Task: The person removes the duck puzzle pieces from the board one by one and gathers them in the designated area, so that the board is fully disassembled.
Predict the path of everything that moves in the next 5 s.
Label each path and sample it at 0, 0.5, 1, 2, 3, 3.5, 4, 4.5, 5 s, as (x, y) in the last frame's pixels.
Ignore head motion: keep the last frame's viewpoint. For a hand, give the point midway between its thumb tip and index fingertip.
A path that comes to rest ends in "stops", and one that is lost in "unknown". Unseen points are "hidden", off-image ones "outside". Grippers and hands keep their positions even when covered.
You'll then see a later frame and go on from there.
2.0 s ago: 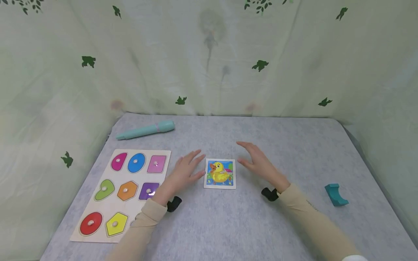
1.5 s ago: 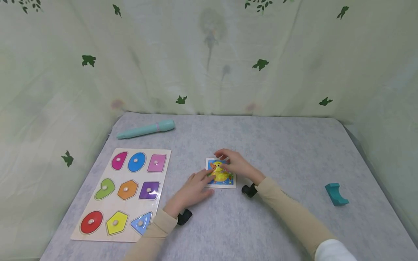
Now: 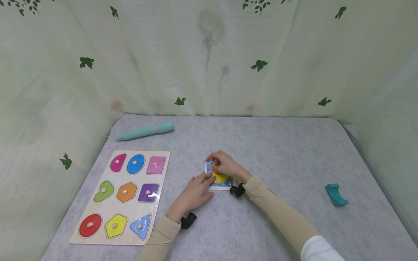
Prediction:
blue puzzle piece with orange duck beak: (211, 167) (218, 162) (245, 159) hidden (246, 161) stops
duck head puzzle piece: (219, 166) (219, 166) (219, 166) (219, 166) (221, 166) (220, 166) (238, 158) (259, 160) (256, 162)
right hand: (204, 165) (212, 158) (239, 156) (220, 163) (213, 168) (213, 163) (233, 153) (254, 156) (251, 159)

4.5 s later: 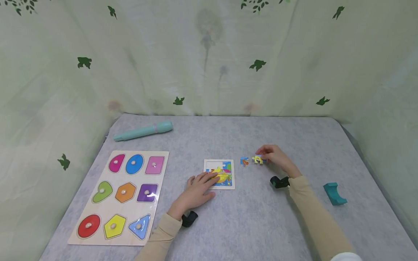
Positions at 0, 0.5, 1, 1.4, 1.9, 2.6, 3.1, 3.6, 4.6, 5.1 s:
blue corner puzzle piece with green bush: (228, 166) (228, 166) (228, 166) (228, 166) (229, 166) (229, 163) (262, 159) (268, 162) stops
right hand: (253, 155) (250, 159) (246, 159) (223, 166) (220, 170) (223, 161) (254, 155) (262, 158) (249, 160) (223, 171)

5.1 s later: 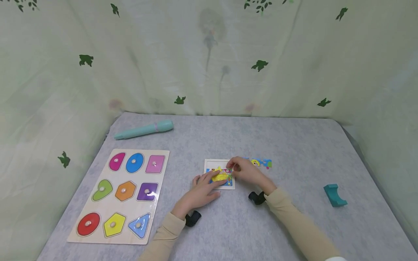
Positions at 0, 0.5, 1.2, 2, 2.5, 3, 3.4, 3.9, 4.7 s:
pink and yellow duck tail puzzle piece: (228, 173) (228, 173) (228, 172) (264, 171) (268, 173) stops
right hand: (224, 171) (222, 173) (222, 169) (259, 167) (262, 171) (259, 171) (232, 170) (216, 172) (214, 171)

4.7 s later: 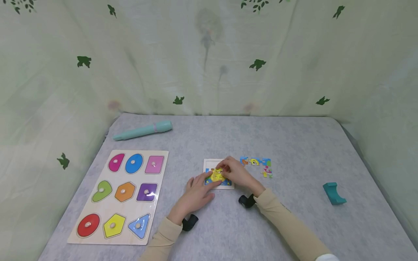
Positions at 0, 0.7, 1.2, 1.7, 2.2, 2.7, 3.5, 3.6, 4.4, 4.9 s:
yellow duck body puzzle piece: (218, 173) (219, 171) (246, 170) (255, 171) stops
blue and yellow duck chest puzzle piece: (209, 170) (209, 170) (209, 170) (209, 170) (209, 170) (209, 170) (210, 173) (209, 173) (211, 172) (229, 167)
left hand: (211, 188) (211, 188) (211, 188) (211, 188) (211, 188) (208, 188) (201, 187) stops
right hand: (213, 171) (214, 167) (240, 164) (250, 166) (250, 167) (231, 168) (209, 171) (208, 171) (207, 169) (225, 164)

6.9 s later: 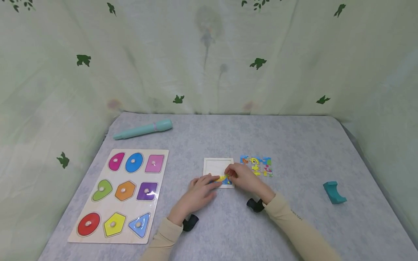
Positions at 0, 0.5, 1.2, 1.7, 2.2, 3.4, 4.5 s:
blue water corner puzzle piece with yellow patch: (228, 181) (227, 180) (230, 176) (258, 176) (269, 183) hidden (269, 184)
left hand: (213, 188) (213, 188) (213, 187) (213, 188) (213, 188) (203, 188) (203, 188)
right hand: (222, 176) (221, 178) (225, 173) (253, 170) (262, 177) (231, 178) (215, 177)

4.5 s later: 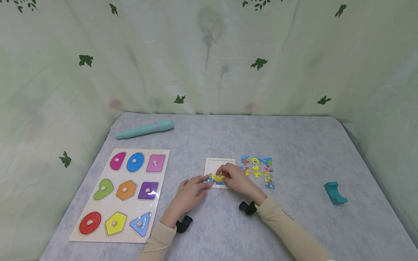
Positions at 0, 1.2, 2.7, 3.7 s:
duck belly and water puzzle piece: (219, 180) (257, 182) (258, 181) hidden
blue water corner puzzle piece with green plant: (211, 180) (211, 180) (211, 179) (232, 173)
right hand: (216, 177) (251, 179) (209, 178) (228, 169)

